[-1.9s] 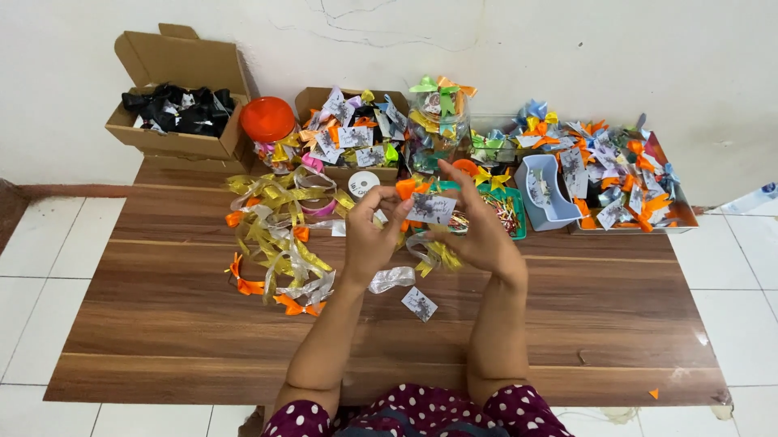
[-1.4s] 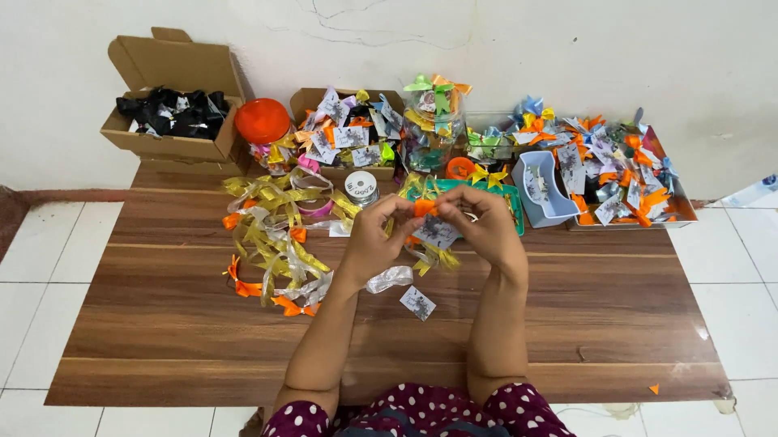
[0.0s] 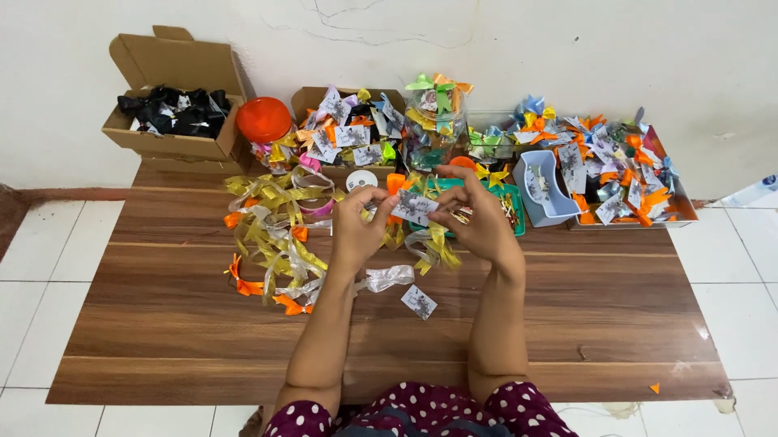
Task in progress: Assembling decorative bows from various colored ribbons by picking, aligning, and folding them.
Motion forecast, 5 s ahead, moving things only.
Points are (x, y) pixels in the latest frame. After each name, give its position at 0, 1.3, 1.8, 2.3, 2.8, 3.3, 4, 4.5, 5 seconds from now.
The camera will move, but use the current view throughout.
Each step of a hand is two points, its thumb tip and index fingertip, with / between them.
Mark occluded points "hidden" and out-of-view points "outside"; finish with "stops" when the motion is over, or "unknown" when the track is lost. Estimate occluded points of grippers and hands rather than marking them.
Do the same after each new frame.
orange ribbon bow with paper tag: (408, 202) (391, 131) (386, 140) (378, 148) (365, 156) stops
tangle of gold ribbon bows: (276, 240) hidden hidden hidden hidden hidden (358, 216) (369, 222) (376, 217)
silver ribbon bow: (390, 278) (390, 278) (390, 278) (390, 278) (390, 278) (362, 283) stops
left hand: (399, 198)/(393, 208) (304, 178)/(309, 172) (305, 177)/(312, 171) (318, 174)/(325, 171) (299, 176)/(308, 171) (314, 177)/(320, 173) (321, 173)/(325, 169) (320, 177)/(325, 173) (315, 175)/(321, 171)
right hand: (434, 216)/(438, 169) (396, 153)/(400, 146) (393, 147)/(398, 139) (388, 155)/(397, 143) (377, 149)/(377, 130) (304, 232)/(298, 226) (394, 196)/(389, 178) (321, 232)/(328, 228) (338, 215)/(340, 210)

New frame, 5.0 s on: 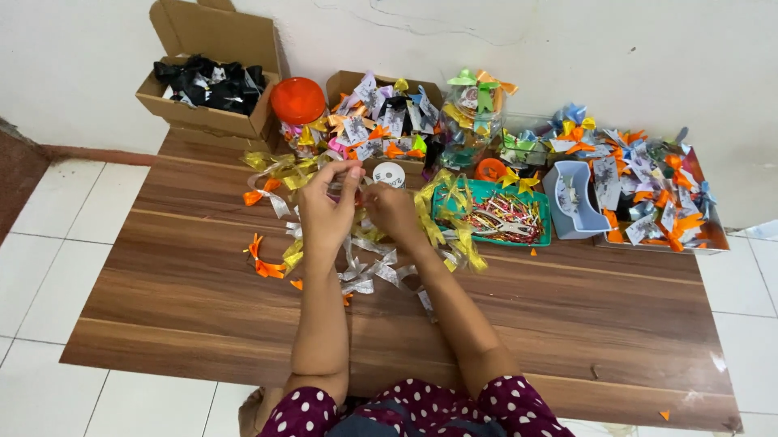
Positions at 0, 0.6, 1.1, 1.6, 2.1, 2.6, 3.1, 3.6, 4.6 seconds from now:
orange ribbon bow: hidden hidden hidden (411, 165) (442, 207) (447, 214) (452, 219) (454, 220) (455, 212)
tangle of gold ribbon bows: (425, 218) (440, 217) (442, 231) (442, 231) (442, 231) hidden hidden hidden hidden
left hand: (359, 167)/(364, 164) (370, 173)/(367, 164) (381, 175)/(378, 167) (389, 177)/(378, 164) (436, 222)/(435, 208) (451, 230)/(448, 219) (449, 229)/(444, 220) (451, 232)/(446, 222) (458, 228)/(448, 217)
right hand: (365, 208)/(367, 203) (380, 193)/(375, 178) (357, 230)/(360, 212) (425, 170)/(421, 162) (455, 195)/(461, 168) (453, 218)/(478, 166) (452, 224)/(471, 164) (457, 228)/(474, 168) (464, 216)/(493, 169)

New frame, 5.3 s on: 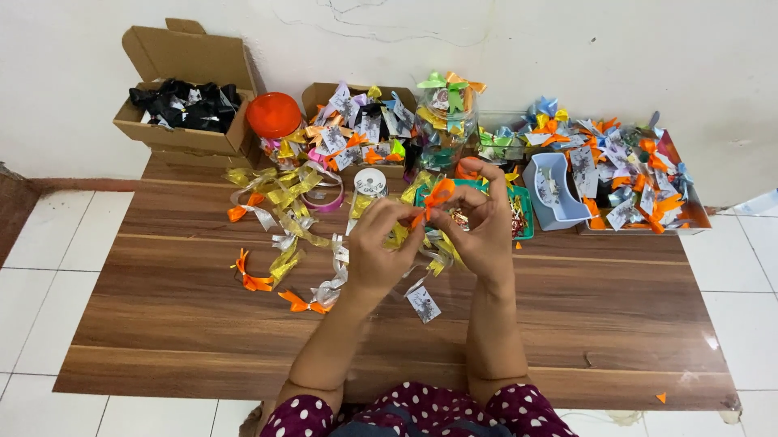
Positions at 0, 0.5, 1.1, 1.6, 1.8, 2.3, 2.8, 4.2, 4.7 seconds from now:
orange ribbon bow: (432, 204) (434, 200) (434, 194) (424, 215) (427, 221) (421, 219) (425, 228) (416, 241) (416, 227)
left hand: (422, 217)/(422, 213) (422, 216)/(422, 211) (430, 216)/(422, 195) (417, 217)/(415, 210) (421, 228)/(419, 217) (417, 219)/(414, 214) (418, 227)/(426, 233) (417, 239)/(420, 241) (411, 228)/(399, 226)
right hand: (428, 212)/(466, 159) (424, 212)/(456, 160) (435, 201)/(477, 153) (431, 217)/(455, 171) (431, 222)/(452, 179) (427, 217)/(436, 187) (433, 229)/(456, 193) (428, 246)/(453, 210) (427, 232)/(457, 211)

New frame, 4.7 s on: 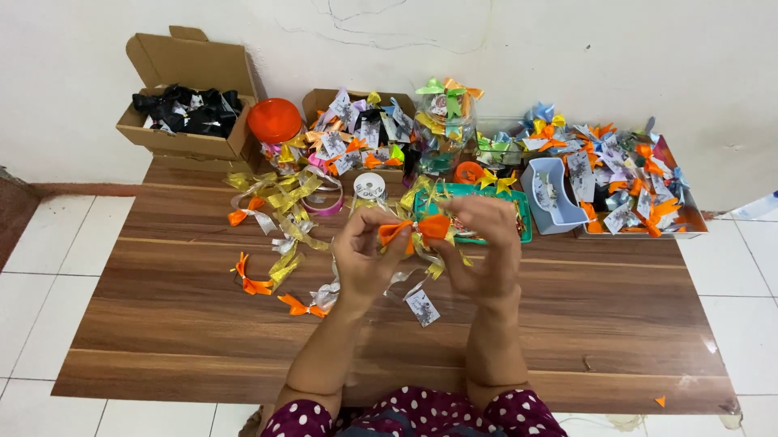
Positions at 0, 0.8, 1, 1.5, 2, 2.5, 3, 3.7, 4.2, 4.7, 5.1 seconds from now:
orange ribbon bow: (415, 229) (415, 220) (413, 218) (418, 216) (408, 209) (416, 215) (422, 219) (407, 214) (412, 217) (417, 216) (420, 221)
left hand: (410, 230)/(398, 228) (415, 215)/(417, 214) (412, 216)/(414, 216) (418, 219)/(418, 217) (407, 210)/(405, 216) (422, 212)/(417, 213) (426, 213)/(422, 220) (406, 208)/(404, 212) (413, 210)/(411, 211) (423, 214)/(416, 213) (422, 222)/(422, 217)
right hand: (426, 234)/(455, 213) (420, 231)/(473, 166) (421, 227)/(468, 162) (426, 223)/(474, 147) (416, 238)/(440, 165) (430, 208)/(462, 158) (441, 203)/(468, 165) (421, 226)/(456, 162) (428, 226)/(457, 180) (433, 220)/(454, 165) (443, 209)/(460, 163)

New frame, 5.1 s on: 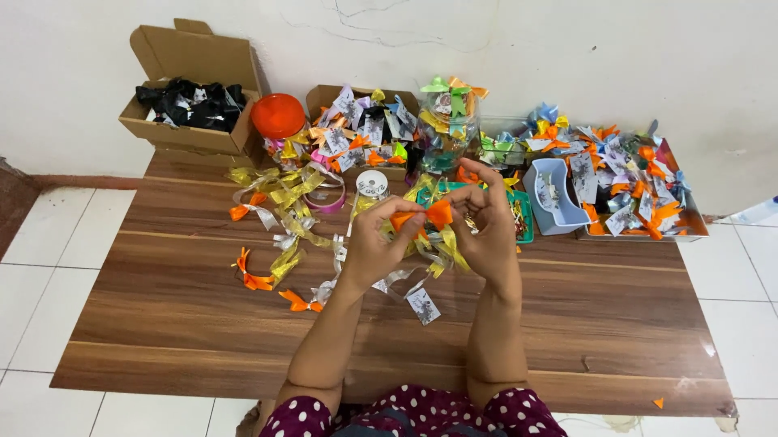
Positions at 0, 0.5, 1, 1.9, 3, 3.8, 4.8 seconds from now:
orange ribbon bow: (424, 217) (427, 217) (416, 205) (405, 195) stops
left hand: (426, 219)/(426, 214) (431, 217)/(432, 218) (416, 202)/(417, 206) (407, 195)/(407, 194) (408, 194)/(406, 195) stops
right hand: (447, 207)/(465, 160) (436, 205)/(464, 157) (418, 217)/(445, 152) (403, 216)/(444, 150) (418, 210)/(452, 153) (402, 223)/(431, 158) (412, 212)/(449, 148)

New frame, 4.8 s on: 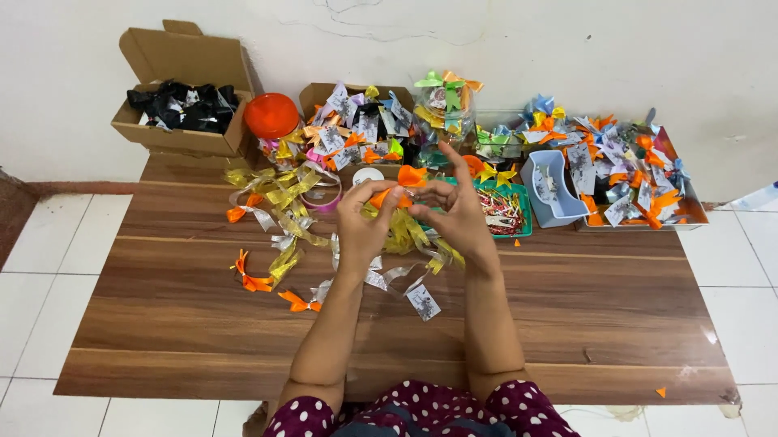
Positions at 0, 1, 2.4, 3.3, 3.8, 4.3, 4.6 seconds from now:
orange ribbon bow: (400, 189) (407, 191) (348, 176) (348, 171) (346, 167) (351, 174) (353, 176)
left hand: (403, 188)/(401, 188) (409, 186)/(411, 188) (350, 175)/(347, 173) (352, 173)/(349, 171) (346, 167)/(346, 168) (353, 178)/(351, 177) (355, 180)/(354, 182)
right hand: (406, 211)/(442, 145) (414, 199)/(452, 141) (496, 172)/(498, 157) (506, 122)/(502, 118) (469, 137)/(470, 132) (488, 205)/(490, 204) (496, 195)/(499, 187)

